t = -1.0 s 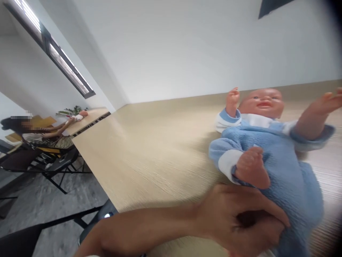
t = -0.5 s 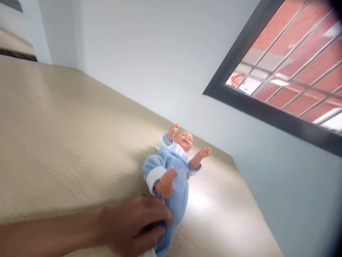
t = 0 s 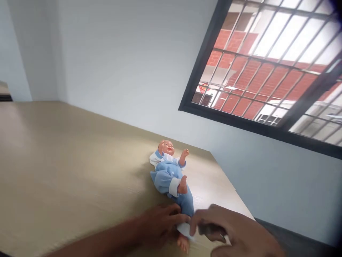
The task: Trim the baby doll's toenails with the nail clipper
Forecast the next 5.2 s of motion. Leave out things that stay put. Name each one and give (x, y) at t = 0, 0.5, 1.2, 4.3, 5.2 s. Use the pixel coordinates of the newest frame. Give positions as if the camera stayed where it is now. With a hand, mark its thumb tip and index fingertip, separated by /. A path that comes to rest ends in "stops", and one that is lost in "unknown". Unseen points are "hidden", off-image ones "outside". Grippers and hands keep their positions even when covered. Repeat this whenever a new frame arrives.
baby doll in blue outfit: (170, 176) (172, 178) (176, 184) (170, 189) (173, 194)
metal nail clipper: (211, 231) outside outside outside outside
left hand: (172, 233)/(189, 224) (182, 250)/(193, 221) (187, 246)/(196, 213) outside/(202, 230) outside/(208, 244)
right hand: outside/(194, 234) outside/(196, 256) (200, 252)/outside outside outside

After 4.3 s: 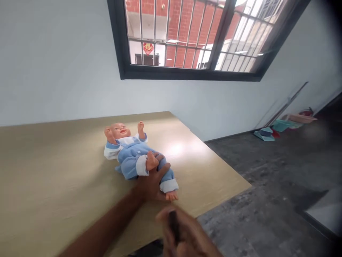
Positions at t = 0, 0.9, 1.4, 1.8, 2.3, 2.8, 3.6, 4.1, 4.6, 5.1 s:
metal nail clipper: (174, 225) (190, 203) (190, 210) (192, 209) (190, 211) (190, 212) stops
left hand: (173, 196)/(169, 167) (175, 198)/(173, 172) (175, 197)/(173, 173) (175, 197)/(173, 173) (174, 196)/(173, 173) (176, 198)/(173, 173) stops
right hand: outside/(155, 218) (192, 214)/(186, 201) (189, 221)/(184, 206) (190, 223)/(186, 211) (184, 223)/(184, 211) (183, 226)/(184, 209) (189, 223)/(185, 211) (186, 227)/(185, 210) (184, 230)/(186, 209) (182, 226)/(186, 209)

